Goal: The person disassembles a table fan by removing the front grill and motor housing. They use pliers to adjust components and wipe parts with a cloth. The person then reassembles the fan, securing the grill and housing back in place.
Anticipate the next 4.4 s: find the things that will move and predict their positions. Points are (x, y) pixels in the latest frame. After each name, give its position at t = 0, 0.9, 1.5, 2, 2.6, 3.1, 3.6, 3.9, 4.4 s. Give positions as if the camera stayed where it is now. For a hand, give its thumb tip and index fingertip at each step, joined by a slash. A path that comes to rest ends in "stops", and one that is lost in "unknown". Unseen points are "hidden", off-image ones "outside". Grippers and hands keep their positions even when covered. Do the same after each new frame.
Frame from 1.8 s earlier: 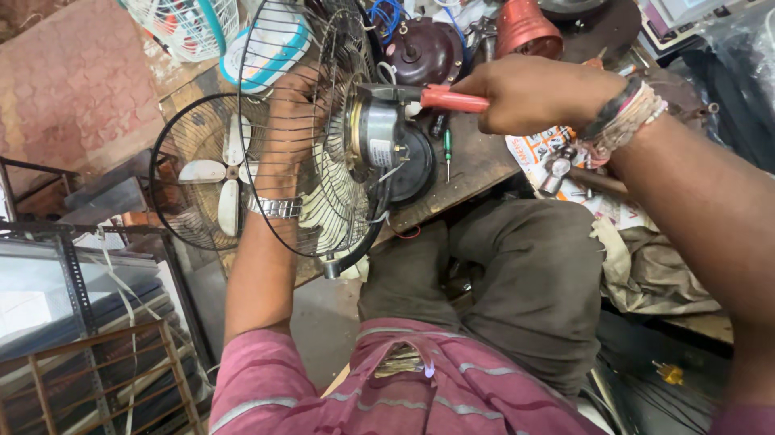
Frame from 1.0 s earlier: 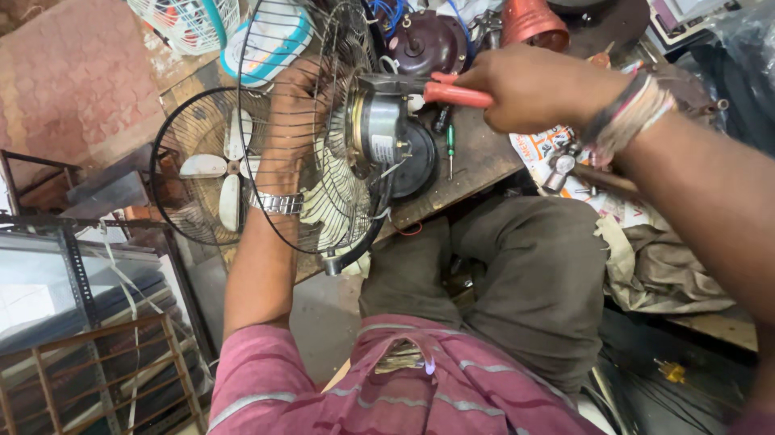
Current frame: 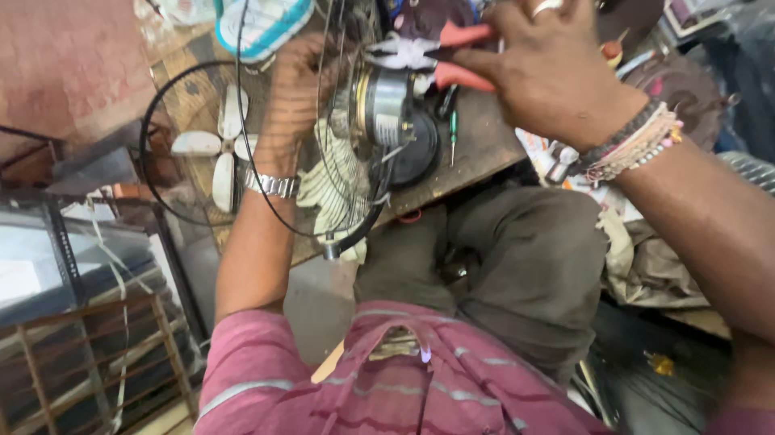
red-handled pliers: (448, 56) (443, 158) (449, 176) (446, 160) stops
left hand: (350, 57)/(346, 45) (347, 156)/(351, 142) (334, 141)/(341, 134) (344, 149)/(350, 138) (333, 142)/(341, 135) (333, 146)/(339, 133) (343, 153)/(343, 136) stops
right hand: (480, 78)/(476, 56) (470, 173)/(447, 152) (480, 206)/(450, 170) (474, 179)/(448, 159) (482, 198)/(456, 171) (477, 188)/(450, 163) (472, 179)/(453, 158) (470, 176)/(449, 157) (484, 190)/(451, 167)

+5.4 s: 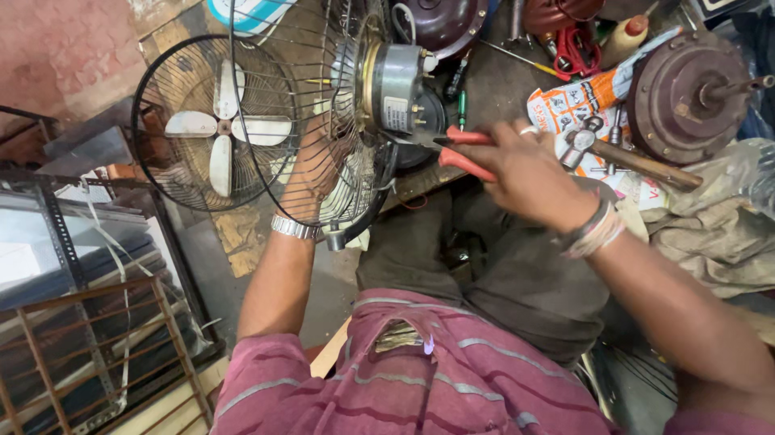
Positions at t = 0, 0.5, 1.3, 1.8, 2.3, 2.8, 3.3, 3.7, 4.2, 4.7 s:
right hand: (488, 176)/(454, 147) (477, 159)/(459, 138) (481, 161)/(460, 142) (481, 162)/(457, 142) (481, 186)/(441, 157) (480, 178)/(453, 154) (483, 161)/(464, 142) (476, 162)/(462, 143) (481, 176)/(457, 149) (479, 160)/(457, 139)

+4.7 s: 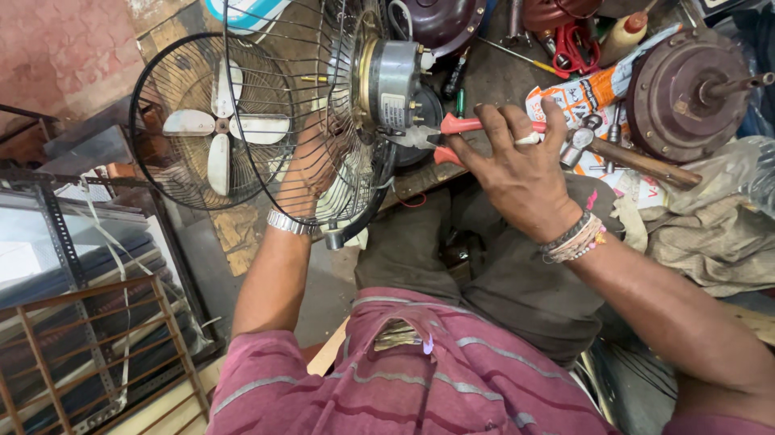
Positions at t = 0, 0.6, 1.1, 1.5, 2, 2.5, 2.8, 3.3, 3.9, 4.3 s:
table fan motor with rear wire grill: (357, 82) (357, 81) (364, 80) (370, 75) (392, 56) (408, 52) (403, 55) (406, 56) (420, 54) (411, 55)
red-handled pliers: (448, 139) (449, 145) (486, 165) (498, 97) (486, 115) stops
left hand: (341, 133)/(341, 116) (346, 137)/(341, 111) (352, 131)/(353, 110) (359, 161)/(361, 136) (430, 145)/(415, 125) (331, 109)/(334, 96) (348, 79)/(342, 92) (350, 78)/(345, 92) (412, 172)/(413, 159) (409, 174)/(403, 157)
right hand: (477, 158)/(455, 136) (480, 169)/(448, 143) (492, 196)/(493, 167) (501, 130)/(510, 109) (423, 108)/(453, 28) (470, 110)/(472, 54) (410, 205)/(468, 127) (449, 194)/(473, 128) (476, 75)/(448, 82) (508, 1)/outside

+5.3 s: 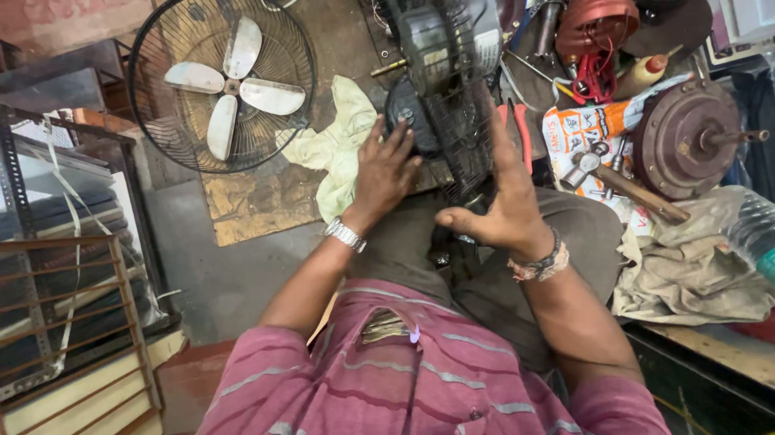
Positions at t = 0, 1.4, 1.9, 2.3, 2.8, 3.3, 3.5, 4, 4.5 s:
table fan motor with rear wire grill: (446, 53) (421, 67) (400, 37) (390, 34) (388, 35) (386, 29) stops
red-handled pliers: (516, 117) (516, 117) (516, 117) (515, 114) (518, 115) (552, 147) (581, 190) (555, 198) (552, 206)
left hand: (419, 161)/(410, 132) (481, 189)/(433, 125) (474, 153)/(430, 99) (480, 143)/(441, 103) (472, 145)/(447, 110) (473, 143)/(448, 110) (476, 143)/(449, 111) stops
right hand: (437, 218)/(493, 101) (435, 180)/(443, 169) (449, 165)/(452, 157) (494, 148)/(516, 114) (499, 140)/(507, 119) (531, 176)/(531, 162) (545, 236)/(546, 210) (563, 231)/(551, 195) (566, 253)/(530, 203)

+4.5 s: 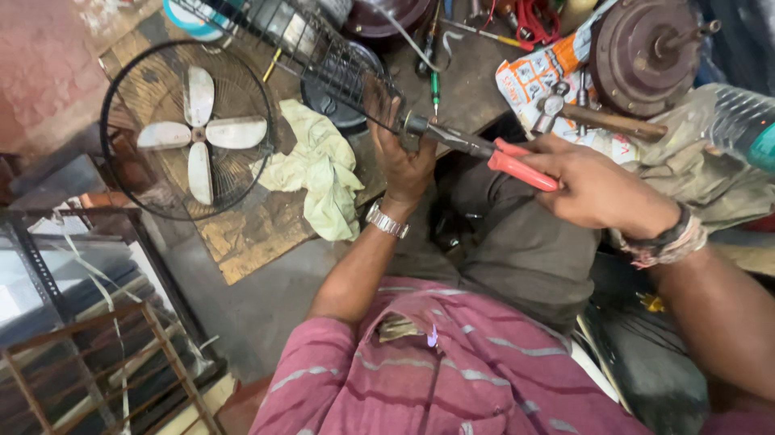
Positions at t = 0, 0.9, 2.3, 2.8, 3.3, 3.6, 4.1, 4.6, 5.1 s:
table fan motor with rear wire grill: (308, 34) (309, 33) (320, 26) (325, 31) (328, 32) (328, 37) (333, 33) (328, 38) (319, 40)
red-handled pliers: (501, 157) (501, 148) (473, 104) (466, 71) (470, 83) stops
left hand: (434, 125)/(397, 95) (433, 125)/(395, 96) (418, 144)/(363, 113) (401, 145)/(370, 104) (394, 147)/(369, 100) (369, 160)/(346, 128) (302, 85)/(286, 62) (305, 64)/(302, 46) (316, 58)/(309, 50)
right hand: (548, 199)/(498, 160) (534, 179)/(506, 143) (478, 139)/(486, 111) (456, 128)/(454, 82) (435, 138)/(436, 118) (440, 138)/(433, 107) (392, 141)/(415, 77) (400, 138)/(414, 84) (398, 143)/(408, 91)

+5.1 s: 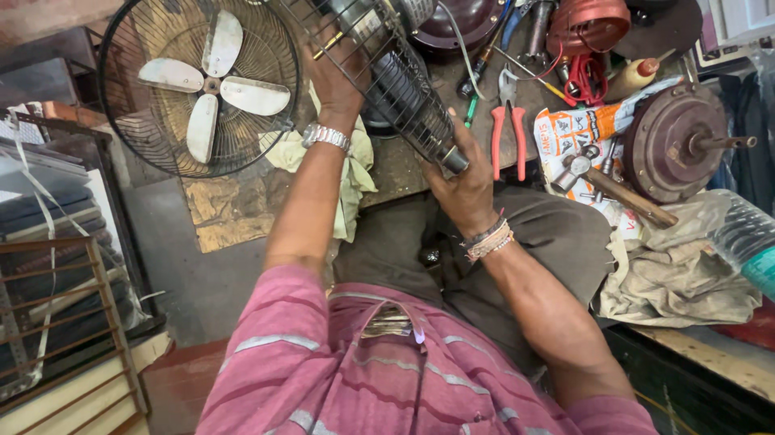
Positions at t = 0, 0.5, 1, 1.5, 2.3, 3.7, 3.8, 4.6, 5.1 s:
table fan motor with rear wire grill: (373, 29) (413, 34) (412, 29) (408, 33) (399, 38) (403, 35) (412, 38) (355, 50) (360, 42)
pale yellow-green cloth: (349, 176) (349, 176) (349, 176) (349, 176) (411, 238) (339, 201) stops
left hand: (359, 44)/(355, 33) (405, 65)/(395, 34) (384, 51)/(384, 43) (368, 67)/(376, 37) (390, 227)/(412, 219) (448, 164)/(371, 107) (448, 143)/(420, 101) (244, 144)/(255, 126) (188, 101)/(211, 88)
right hand: (424, 159)/(453, 113) (421, 188)/(451, 146) (416, 182)/(449, 136) (415, 190)/(448, 134) (394, 199)/(395, 198) (442, 188)/(455, 164) (445, 183)/(457, 157) (498, 11)/outside outside

